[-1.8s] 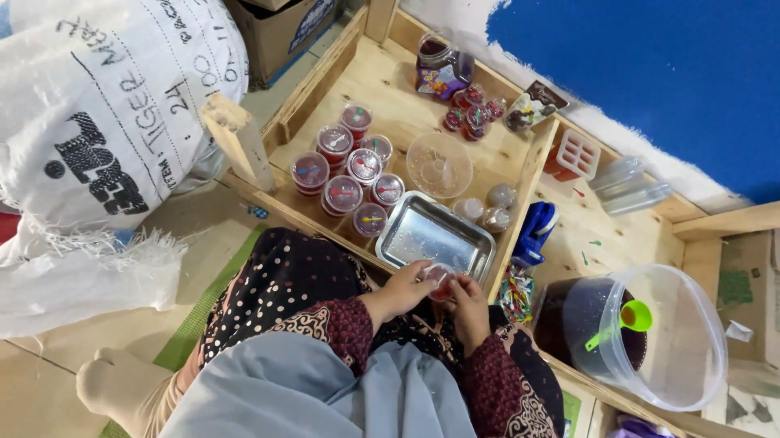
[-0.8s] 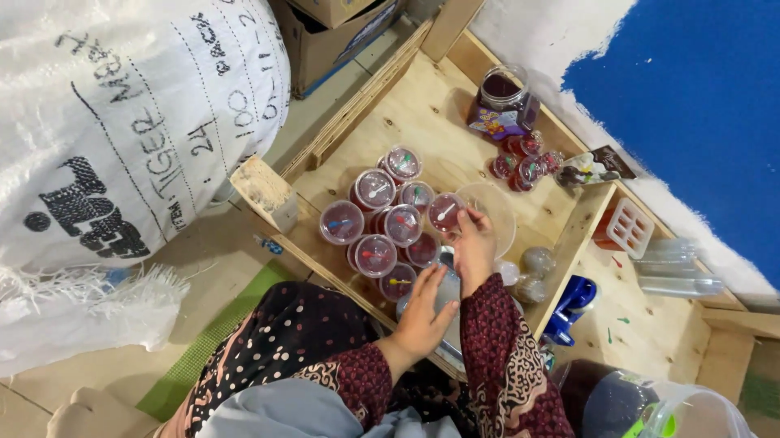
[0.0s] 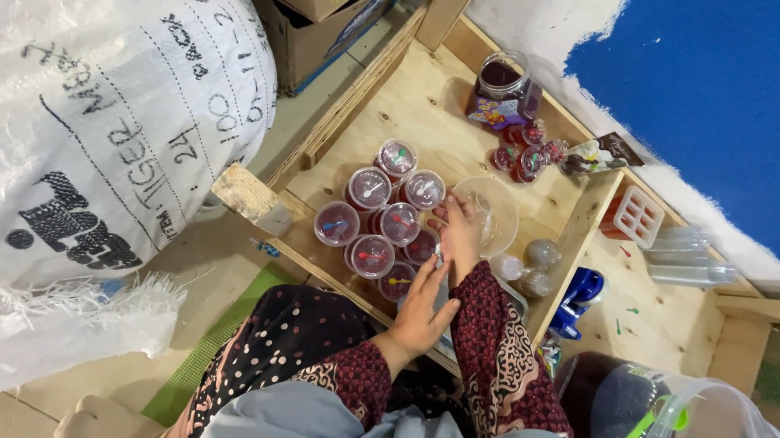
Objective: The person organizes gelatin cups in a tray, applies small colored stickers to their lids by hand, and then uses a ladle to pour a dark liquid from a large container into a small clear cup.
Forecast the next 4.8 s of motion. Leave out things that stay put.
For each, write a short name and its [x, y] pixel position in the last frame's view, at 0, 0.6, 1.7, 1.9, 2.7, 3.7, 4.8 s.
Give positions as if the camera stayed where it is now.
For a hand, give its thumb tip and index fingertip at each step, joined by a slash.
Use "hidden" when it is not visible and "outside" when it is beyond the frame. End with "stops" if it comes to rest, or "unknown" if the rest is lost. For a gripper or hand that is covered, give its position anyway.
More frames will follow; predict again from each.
small clear plastic cup: [536, 282] [536, 282] [536, 282] [536, 282] [536, 282] hidden [499, 398]
left hand: [458, 301]/[448, 261] [470, 346]/[471, 330] [444, 393]/[455, 364] [444, 392]/[455, 364] [463, 352]/[458, 329] [462, 349]/[459, 321] outside/[522, 397]
right hand: [451, 193]/[449, 193] [476, 333]/[476, 324] [461, 390]/[464, 380] [461, 390]/[463, 381] [458, 364]/[457, 361] [511, 275]/[525, 264] outside/[538, 431]

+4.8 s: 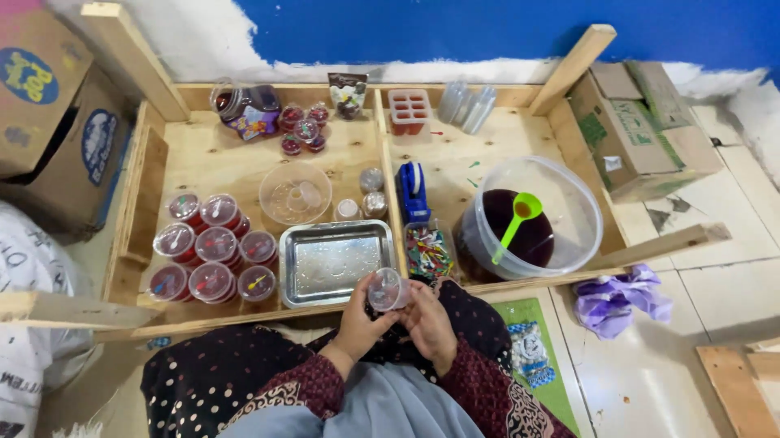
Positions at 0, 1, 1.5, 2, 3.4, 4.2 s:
small clear plastic cup: [388, 290] [444, 302] [456, 306] [458, 304] [449, 299] [483, 254]
green plastic ladle: [517, 220] [511, 222] [516, 214] [516, 239] [510, 225] [560, 224]
left hand: [402, 316]/[374, 271] [445, 327]/[440, 279] [457, 331]/[454, 280] [458, 328]/[455, 278] [452, 323]/[448, 274] [499, 274]/[481, 232]
right hand: [415, 288]/[405, 282] [506, 252]/[494, 244] [502, 232]/[502, 227] [529, 236]/[525, 233] [535, 232]/[533, 224] [624, 238]/[618, 236]

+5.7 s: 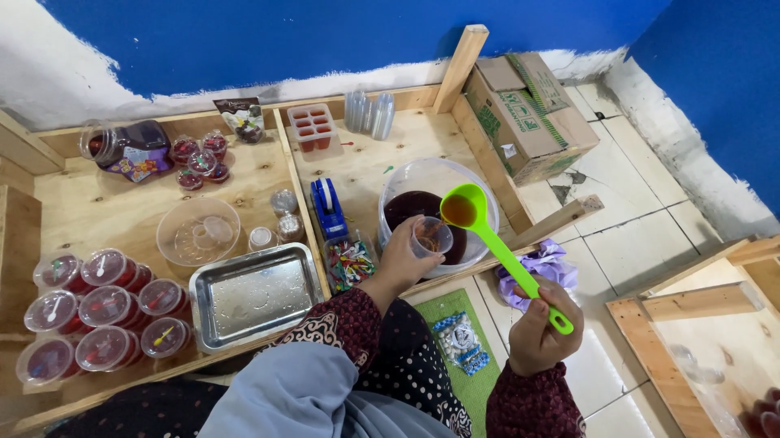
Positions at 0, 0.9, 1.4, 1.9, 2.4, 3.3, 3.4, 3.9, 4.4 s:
small clear plastic cup: [430, 237] [427, 242] [392, 258] [383, 271] [388, 271] [411, 244] stops
green plastic ladle: [495, 245] [487, 247] [463, 238] [441, 238] [453, 237] [471, 253] [471, 253] stops
left hand: [437, 259]/[421, 218] [437, 262]/[419, 221] [411, 278]/[385, 242] [400, 290]/[374, 250] [401, 292]/[379, 250] [420, 267]/[401, 224] stops
right hand: [543, 299]/[545, 291] [536, 294]/[536, 284] [482, 268]/[479, 261] [448, 244]/[453, 235] [489, 247]/[488, 245] [527, 304]/[530, 297] [523, 309]/[529, 300] [519, 323]/[525, 313] [512, 336]/[516, 324]

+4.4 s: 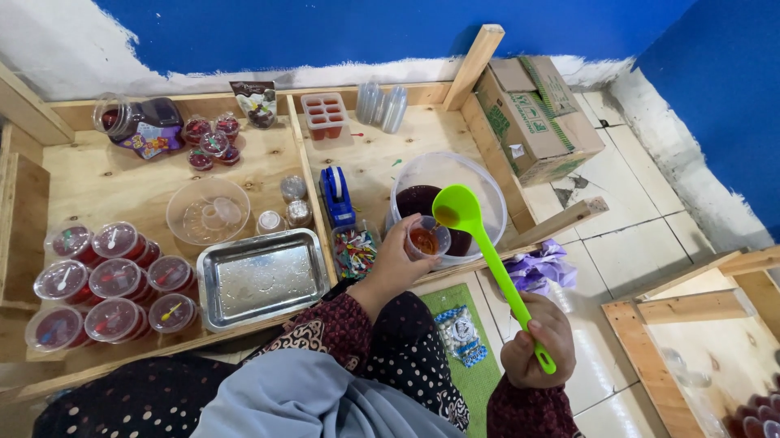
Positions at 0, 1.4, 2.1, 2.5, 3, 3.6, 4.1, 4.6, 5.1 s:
small clear plastic cup: [427, 238] [390, 255] stops
green plastic ladle: [489, 255] [458, 232] [472, 239] [462, 249] [442, 266] [441, 266] [441, 264] [466, 234] [450, 237]
left hand: [435, 262]/[419, 217] [407, 272]/[382, 235] [408, 276]/[384, 236] [401, 277]/[383, 235] [400, 274]/[379, 234] [398, 276]/[378, 234] [401, 277]/[380, 234] stops
right hand: [526, 333]/[532, 322] [461, 242]/[468, 236] [513, 257]/[512, 256] [519, 287]/[522, 280] [490, 322]/[495, 311] [481, 339]/[488, 327] [494, 314]/[496, 302] [490, 252]/[496, 250] [460, 243]/[466, 238]

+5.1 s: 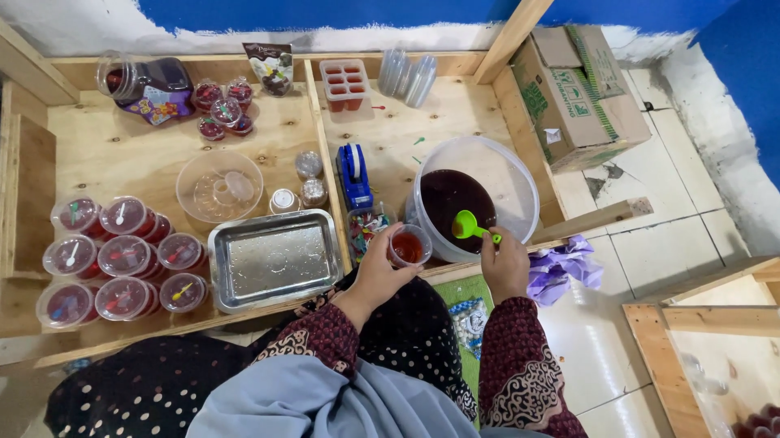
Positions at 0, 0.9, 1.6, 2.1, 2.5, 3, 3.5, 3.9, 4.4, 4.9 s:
small clear plastic cup: [409, 247] [408, 251] [402, 251] [409, 251] [410, 255] [413, 263] [413, 263] [415, 263] [402, 265] [367, 275]
green plastic ladle: [474, 227] [503, 237] [475, 255] [467, 262] [493, 234] [483, 218] [476, 220] [497, 227] [488, 257] [453, 265]
left hand: [423, 269]/[400, 223] [423, 274]/[400, 228] [411, 278]/[392, 228] [418, 277]/[399, 228] [425, 279]/[404, 231] [427, 283]/[409, 238] [425, 283]/[408, 240] [428, 286]/[410, 239] [412, 289]/[395, 240] [379, 300]/[359, 249]
right hand: [484, 235]/[492, 230] [558, 284]/[555, 277] [508, 341]/[516, 331] [492, 347]/[503, 342] [546, 290]/[544, 282] [500, 227]/[506, 222] [504, 227]/[507, 224] [546, 253]/[548, 251] [557, 330]/[563, 319] [494, 370]/[500, 353]

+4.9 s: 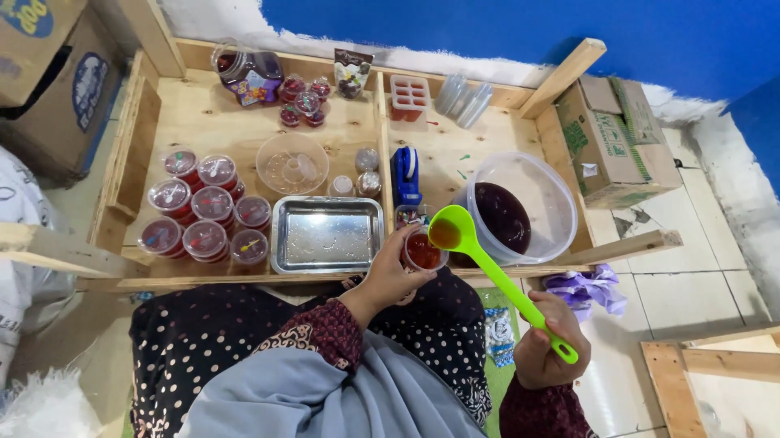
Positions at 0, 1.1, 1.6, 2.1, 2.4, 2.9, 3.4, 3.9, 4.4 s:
small clear plastic cup: [424, 251] [404, 249] [397, 262] [398, 270] [379, 280] [351, 300] [328, 272] [311, 233] [304, 227]
green plastic ladle: [490, 268] [507, 226] [512, 246] [506, 221] stops
left hand: [431, 275]/[421, 227] [417, 272]/[398, 221] [412, 285]/[392, 234] [409, 293]/[394, 244] [391, 302]/[376, 254] [361, 322]/[351, 276] [329, 290]/[318, 251] [300, 243]/[299, 231] [298, 228]/[295, 224]
right hand: [543, 334]/[550, 321] [570, 271]/[570, 265] [540, 255]/[549, 253] [456, 268]/[452, 261] [404, 281]/[400, 271] [367, 295]/[368, 296] [345, 266]/[345, 268] [328, 229]/[329, 231] [318, 228]/[319, 229]

